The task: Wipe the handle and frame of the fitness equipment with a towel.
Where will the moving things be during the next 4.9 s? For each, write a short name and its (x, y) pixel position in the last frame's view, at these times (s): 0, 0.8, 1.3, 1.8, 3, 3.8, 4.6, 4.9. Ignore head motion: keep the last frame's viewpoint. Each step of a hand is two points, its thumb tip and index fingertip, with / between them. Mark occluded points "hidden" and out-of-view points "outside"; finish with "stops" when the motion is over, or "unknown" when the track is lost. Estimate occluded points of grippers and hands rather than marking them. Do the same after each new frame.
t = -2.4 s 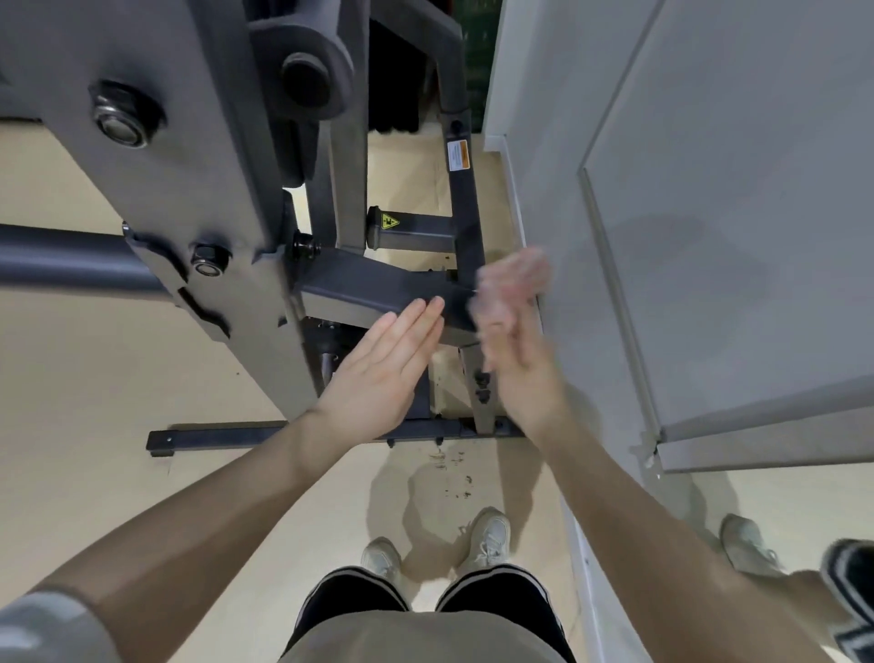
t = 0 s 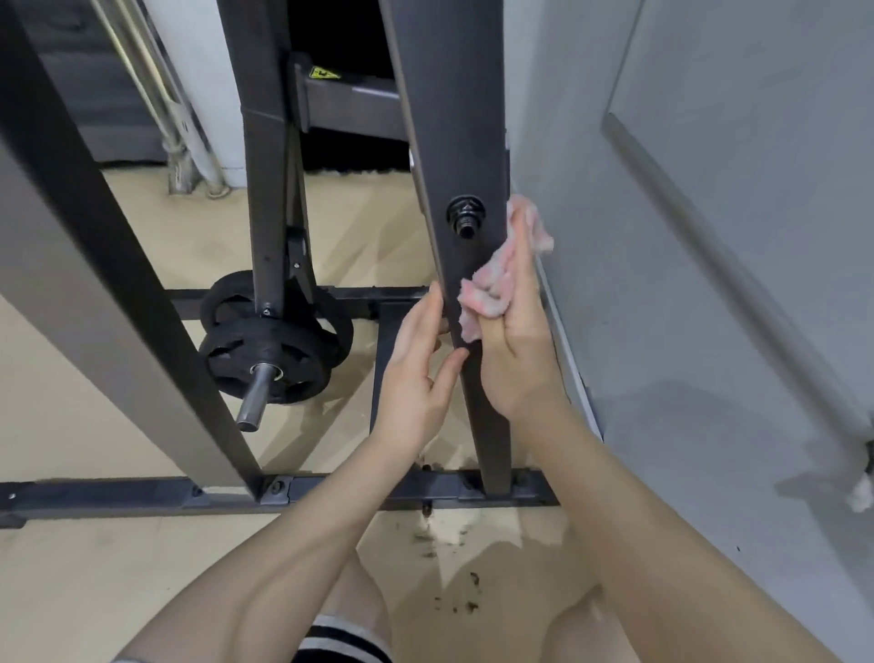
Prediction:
pink and white towel: (500, 273) (490, 374) (489, 413) (496, 428) (501, 427) (498, 476) (490, 390) (495, 411)
left hand: (462, 339)/(439, 270) (456, 348)/(432, 283) (462, 401)/(465, 365) (465, 402)/(469, 366) (475, 433)/(472, 398) (480, 428)/(491, 403) (462, 379)/(458, 337) (460, 375)/(452, 338)
right hand: (477, 286)/(496, 224) (472, 352)/(486, 327) (485, 412)/(494, 371) (484, 414)/(503, 373) (489, 430)/(493, 385) (495, 450)/(492, 432) (485, 379)/(496, 333) (483, 401)/(496, 353)

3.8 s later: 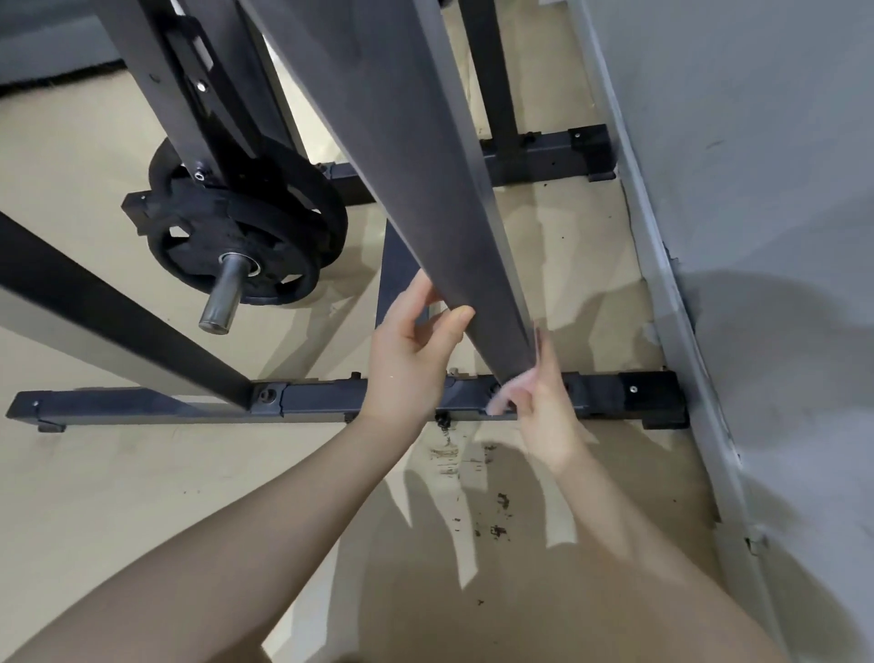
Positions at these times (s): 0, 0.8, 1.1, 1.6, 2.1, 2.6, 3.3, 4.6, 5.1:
pink and white towel: (518, 384) (452, 221) (468, 264) (376, 83) hidden hidden (375, 5) (551, 367) (534, 422)
left hand: (463, 306)/(475, 260) (368, 185)/(349, 87) (364, 179)/(348, 100) (314, 181)/(355, 89) unknown
right hand: (513, 347)/(509, 323) (435, 193)/(460, 94) (444, 246)/(465, 145) (392, 29)/outside unknown

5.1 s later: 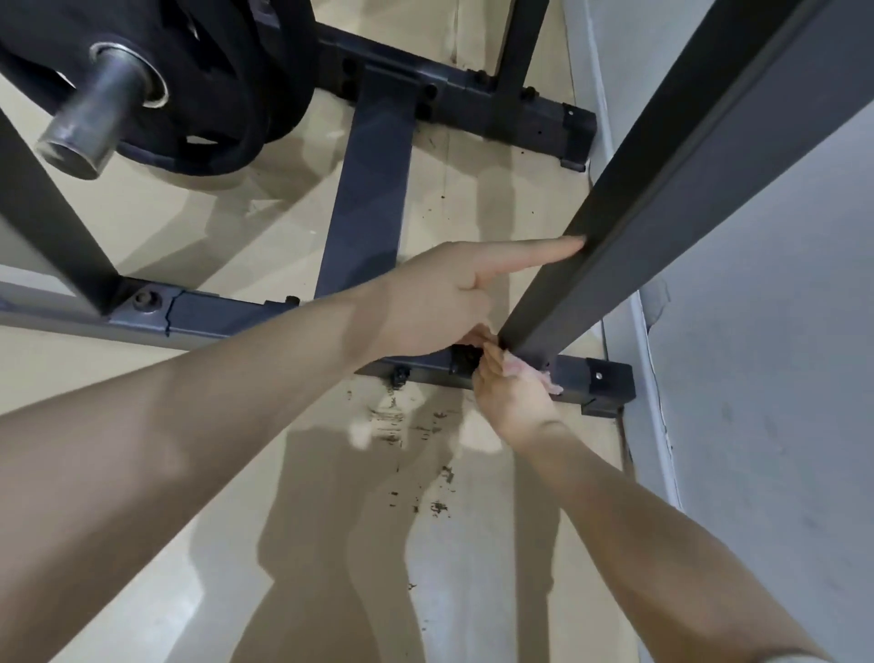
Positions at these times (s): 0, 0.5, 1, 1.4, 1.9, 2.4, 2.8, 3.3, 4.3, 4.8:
pink and white towel: (538, 395) (516, 462) (245, 424) outside outside outside outside outside outside outside

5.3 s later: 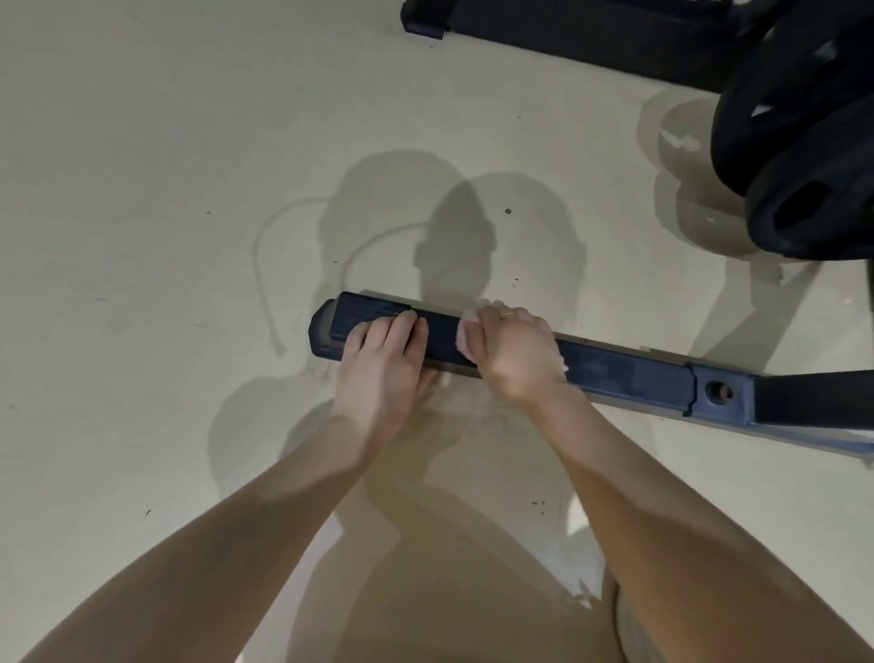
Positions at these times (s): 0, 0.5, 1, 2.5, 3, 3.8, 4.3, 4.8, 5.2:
pink and white towel: (492, 332) (520, 357) (605, 371) (523, 321) (466, 340) (747, 396) (715, 376) (605, 365) (562, 367)
left hand: (417, 378)/(403, 334) (420, 377)/(445, 342) (437, 381)/(452, 326) (489, 385)/(487, 333) (401, 376)/(415, 322) (548, 388)/(591, 332) (537, 403)/(569, 355) (554, 379)/(554, 323) (442, 385)/(460, 316)
right hand: (480, 326)/(479, 334) (508, 381)/(518, 330) (590, 376)/(620, 339) (518, 308)/(514, 343) (435, 379)/(437, 333) (773, 421)/(757, 377) (674, 378)/(664, 369) (576, 376)/(580, 350) (559, 392)/(553, 346)

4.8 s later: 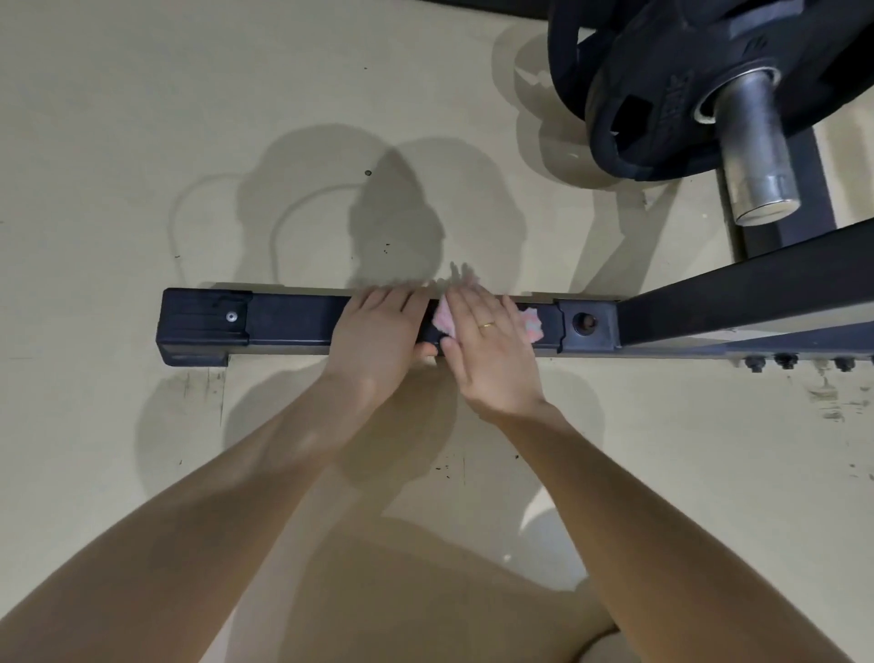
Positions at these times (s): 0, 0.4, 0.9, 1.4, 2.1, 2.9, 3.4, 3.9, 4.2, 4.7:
pink and white towel: (478, 317) (434, 327) (331, 327) (447, 328) (407, 333) (384, 330) (524, 329) (775, 398) (827, 387) (740, 320)
left hand: (429, 342)/(420, 284) (313, 371)/(316, 294) (244, 380)/(233, 308) (327, 387)/(347, 315) (322, 368)/(344, 302) (329, 372)/(344, 308) (359, 374)/(348, 300) (603, 434)/(663, 386) (665, 422)/(701, 375) (700, 392)/(729, 337)
right hand: (448, 334)/(455, 307) (436, 353)/(421, 307) (333, 339)/(303, 310) (442, 343)/(428, 293) (426, 339)/(419, 297) (399, 343)/(391, 290) (551, 342)/(539, 288) (761, 423)/(782, 416) (810, 380)/(829, 403) (702, 363)/(716, 308)

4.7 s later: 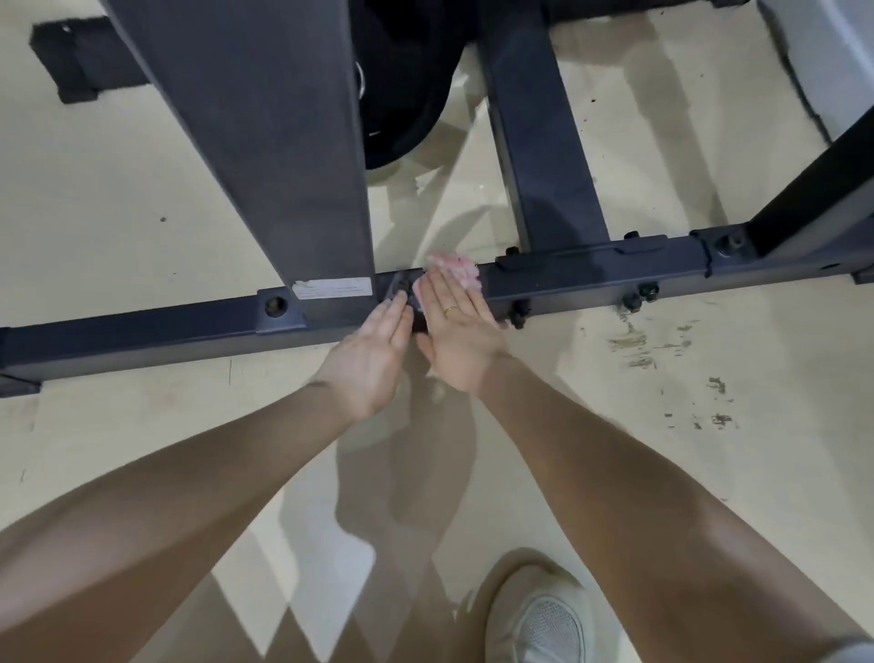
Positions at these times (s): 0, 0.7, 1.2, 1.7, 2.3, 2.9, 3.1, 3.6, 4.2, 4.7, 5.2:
pink and white towel: (451, 278) (472, 287) (441, 299) (459, 295) (481, 271) (464, 261) (435, 271) (430, 298) (459, 276) (470, 281) (552, 246)
left hand: (385, 351)/(413, 295) (393, 337)/(427, 290) (385, 333)/(430, 293) (368, 340)/(407, 298) (394, 339)/(419, 297) (379, 337)/(414, 292) (376, 339)/(413, 296) (371, 345)/(412, 300) (374, 344)/(414, 301) (347, 358)/(392, 310) (414, 332)/(457, 283)
right hand: (419, 325)/(425, 270) (475, 316)/(464, 285) (440, 316)/(436, 268) (476, 290)/(476, 270) (437, 306)/(433, 271) (481, 265)/(468, 254) (460, 279)/(435, 253) (461, 327)/(443, 293) (431, 313)/(438, 269) (495, 314)/(477, 262) (580, 292)/(544, 253)

